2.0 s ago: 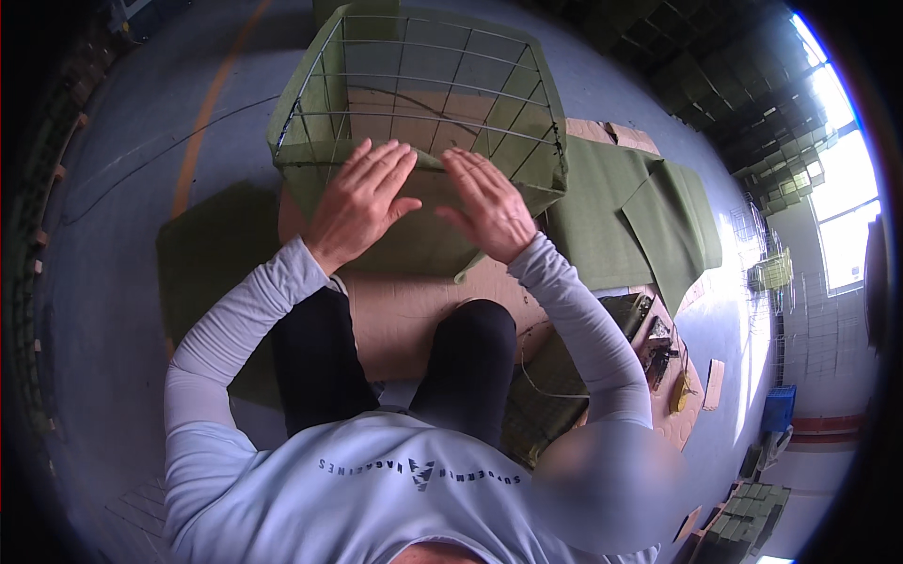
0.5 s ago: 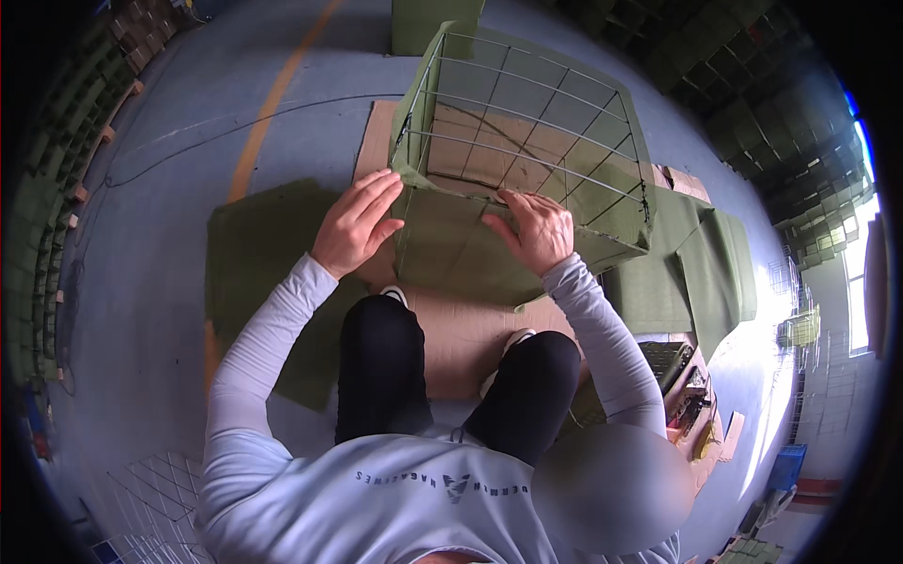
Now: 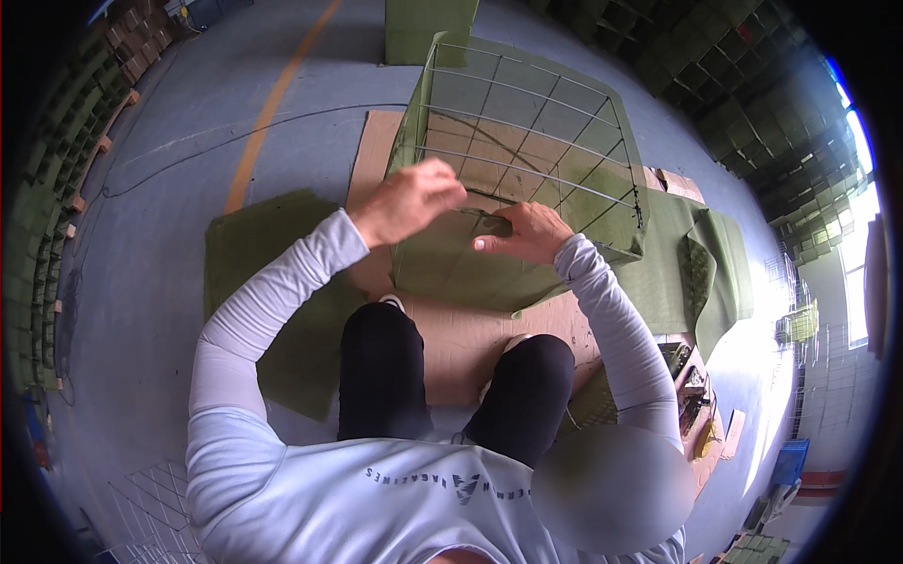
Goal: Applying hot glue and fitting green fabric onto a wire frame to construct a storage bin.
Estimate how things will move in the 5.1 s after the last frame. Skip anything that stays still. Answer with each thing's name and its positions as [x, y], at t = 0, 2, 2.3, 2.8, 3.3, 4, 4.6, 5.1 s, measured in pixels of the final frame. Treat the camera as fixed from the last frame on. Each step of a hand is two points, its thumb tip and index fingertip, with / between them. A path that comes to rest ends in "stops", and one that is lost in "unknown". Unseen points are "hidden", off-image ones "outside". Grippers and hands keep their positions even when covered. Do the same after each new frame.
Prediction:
wire frame bin with green fabric: [515, 169] [527, 165] [526, 173] [508, 188] [509, 186] [515, 181] [509, 182] [517, 181]
left hand: [449, 187]/[442, 188] [580, 251]/[578, 244] [570, 257]/[563, 250] [532, 314]/[544, 288] [558, 302]/[551, 296] [569, 279]/[556, 284] [573, 263]/[561, 265] [544, 311]/[543, 282]
right hand: [471, 248]/[495, 226] [619, 269]/[614, 253] [627, 268]/[622, 247] [578, 299]/[566, 275] [593, 248]/[582, 239] [582, 251]/[580, 242] [592, 250]/[580, 236] [582, 259]/[583, 236]

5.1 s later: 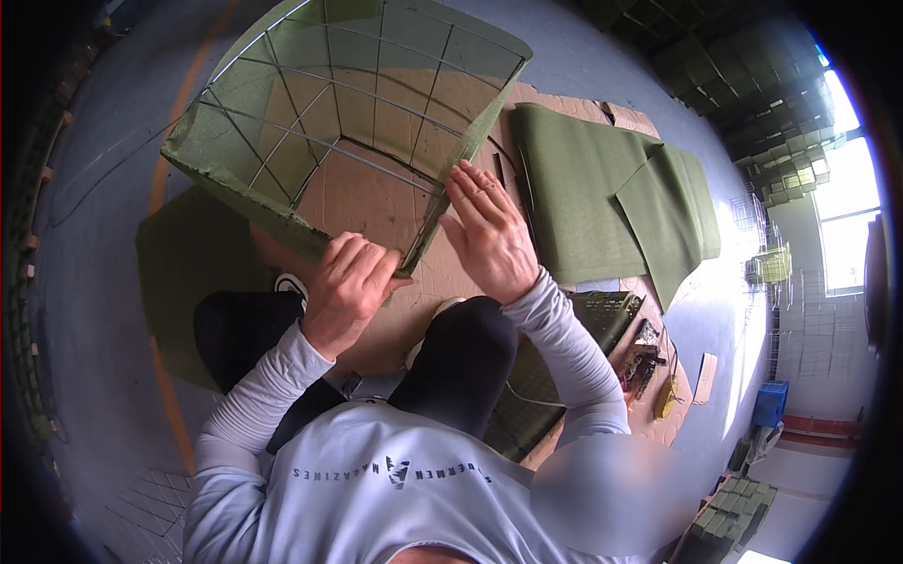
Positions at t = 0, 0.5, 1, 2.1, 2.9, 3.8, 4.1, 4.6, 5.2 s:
wire frame bin with green fabric: [350, 130] [381, 120] [404, 136] [412, 143] [420, 141] [426, 136] [435, 158] [417, 160] [457, 164]
left hand: [406, 279]/[396, 245] [518, 229]/[508, 223] [562, 240]/[548, 224] [507, 242]/[499, 195] [338, 308]/[325, 225] [417, 294]/[400, 272] [464, 306]/[439, 273] [379, 237]/[403, 220] [492, 262]/[489, 249]
right hand: [453, 210]/[451, 180] [543, 131]/[538, 149] [554, 122]/[554, 136] [570, 141]/[572, 151] [588, 138]/[569, 156] [508, 186]/[508, 190] [512, 193]/[509, 186] [426, 268]/[433, 243] [505, 279]/[513, 275]

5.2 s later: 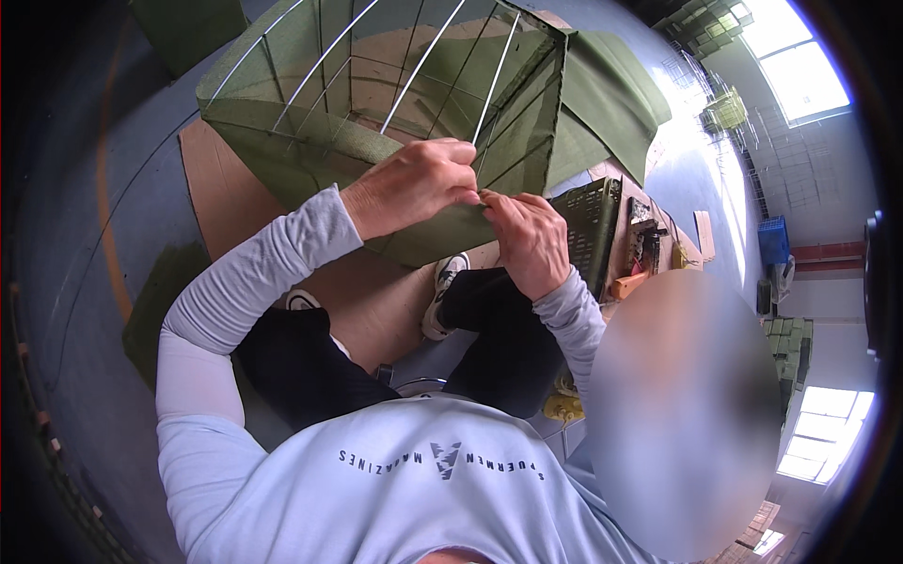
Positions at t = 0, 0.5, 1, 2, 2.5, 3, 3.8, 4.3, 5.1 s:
wire frame bin with green fabric: [395, 120] [365, 108] [376, 109] [379, 106] [373, 109] [365, 109] [389, 113] [394, 109] [361, 127]
left hand: [471, 199]/[462, 187] [404, 188]/[420, 166] [462, 180]/[458, 168] [464, 164]/[459, 118] [470, 160]/[436, 151] [411, 107]/[396, 115] [437, 167]/[426, 144] [441, 184]/[444, 161] [363, 288]/[361, 240]
right hand: [490, 210]/[496, 203] [451, 193]/[453, 168] [470, 183]/[486, 192] [445, 202]/[442, 176] [443, 216]/[465, 180] [425, 183]/[448, 146] [450, 212]/[479, 158] [421, 208]/[444, 182] [397, 237]/[400, 211]

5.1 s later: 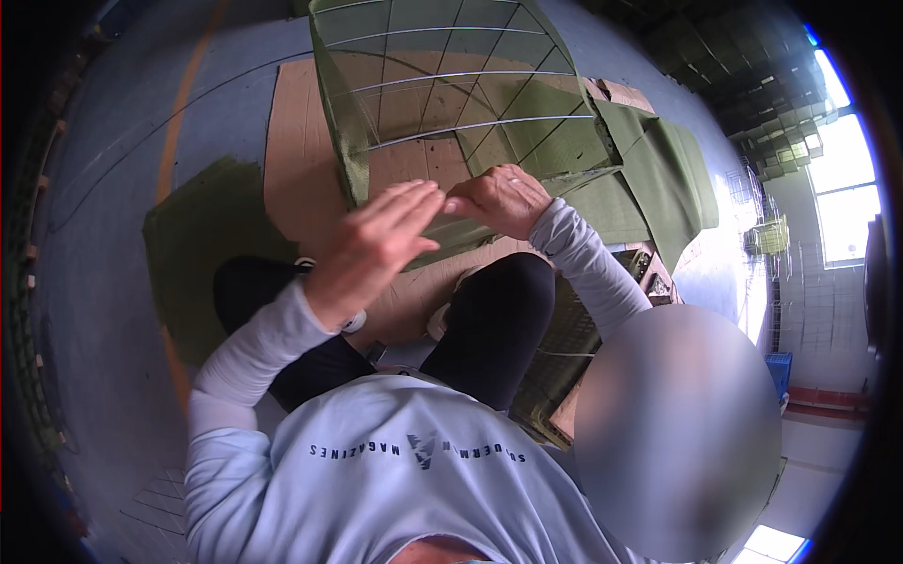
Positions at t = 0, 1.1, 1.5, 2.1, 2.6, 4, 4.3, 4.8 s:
wire frame bin with green fabric: [459, 113] [444, 113] [424, 117] [414, 118] [415, 100] [404, 96] [405, 103] [397, 111]
left hand: [411, 235]/[430, 190] [427, 208]/[428, 201] [379, 166]/[375, 160] [381, 190]/[359, 189] [336, 165]/[320, 156] [390, 175]/[390, 160] [430, 200]/[435, 181] [366, 196]/[360, 193]
right hand: [452, 211]/[461, 194] [500, 195]/[493, 184] [483, 167]/[480, 165] [488, 199]/[480, 188] [427, 181]/[426, 181] [494, 168]/[483, 148] [486, 161]/[475, 145] [420, 166]/[421, 157]

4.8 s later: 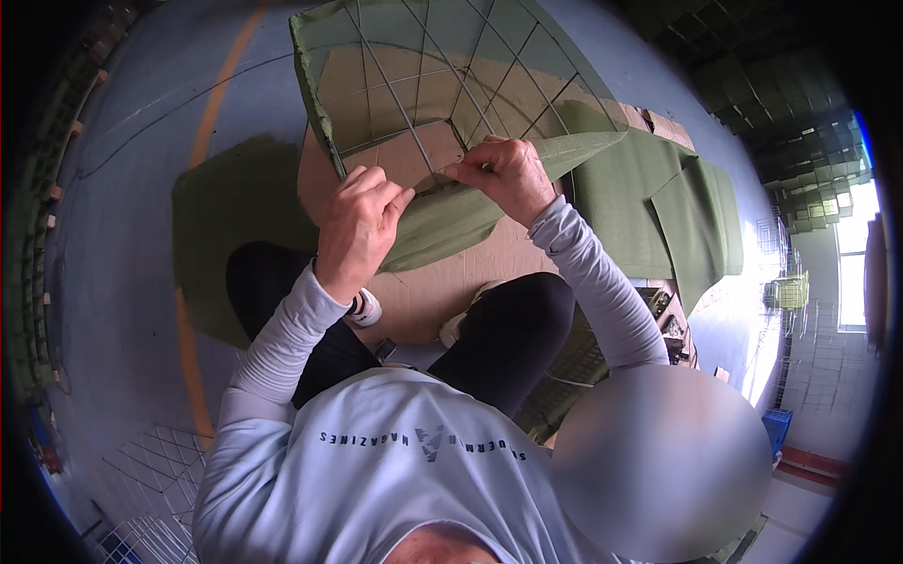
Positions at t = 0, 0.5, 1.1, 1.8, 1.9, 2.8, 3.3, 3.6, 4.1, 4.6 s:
wire frame bin with green fabric: [444, 120] [438, 115] [427, 99] [468, 120] [469, 123] [508, 127] [493, 138] [497, 149] [496, 141] [494, 135]
left hand: [403, 200]/[397, 196] [414, 208]/[421, 196] [429, 207]/[410, 206] [564, 212]/[551, 196] [496, 197]/[493, 156] [505, 230]/[513, 171] [559, 142]/[523, 157] [509, 208]/[499, 155] [536, 141]/[491, 151] [492, 157]/[427, 163]
right hand: [460, 178]/[462, 169] [429, 200]/[440, 152] [439, 190]/[457, 162] [552, 137]/[566, 155] [564, 146]/[568, 148] [512, 224]/[539, 189] [515, 172]/[529, 176] [492, 191]/[520, 164] [478, 166]/[484, 152] [429, 199]/[445, 162]

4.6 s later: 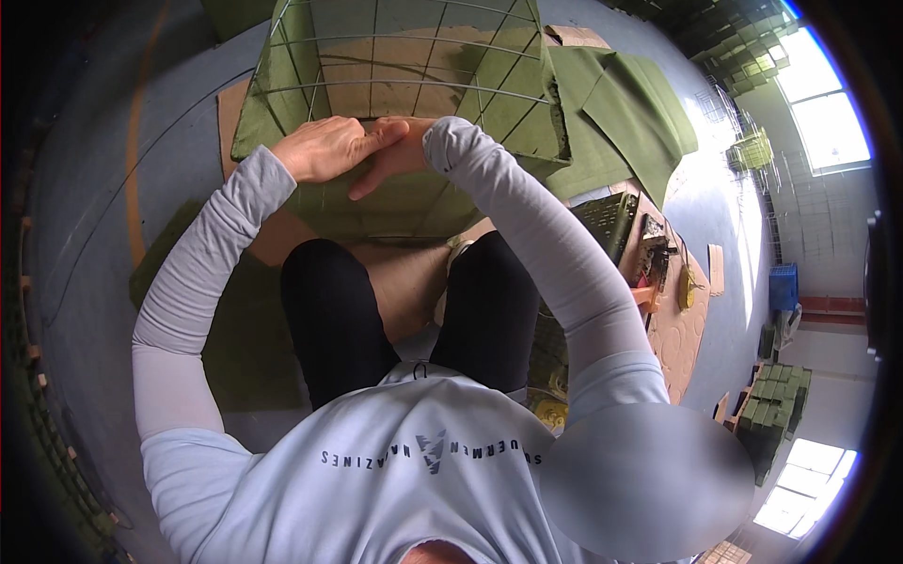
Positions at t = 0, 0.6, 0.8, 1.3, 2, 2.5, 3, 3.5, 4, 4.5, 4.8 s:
wire frame bin with green fabric: [398, 110] [404, 102] [406, 103] [407, 103] [398, 109] [404, 96] [391, 74] [409, 93] [415, 98] [428, 95] [434, 97]
left hand: [401, 134]/[344, 164] [375, 153]/[329, 141] [377, 123]/[347, 151] [433, 182]/[396, 131] [362, 165]/[335, 117] [356, 139]/[313, 147] [474, 166]/[445, 165] [449, 176]/[430, 142] [369, 113]/[365, 89] [492, 186]/[498, 125] [526, 162]/[454, 155]
right hand: [358, 200]/[363, 156] [492, 196]/[518, 158] [481, 162]/[490, 162] [402, 179]/[425, 137] [429, 189]/[459, 139] [436, 146]/[457, 119] [496, 80]/[501, 75] [455, 97]/[474, 102] [429, 155]/[453, 139] [473, 161]/[515, 136] [486, 150]/[488, 156]

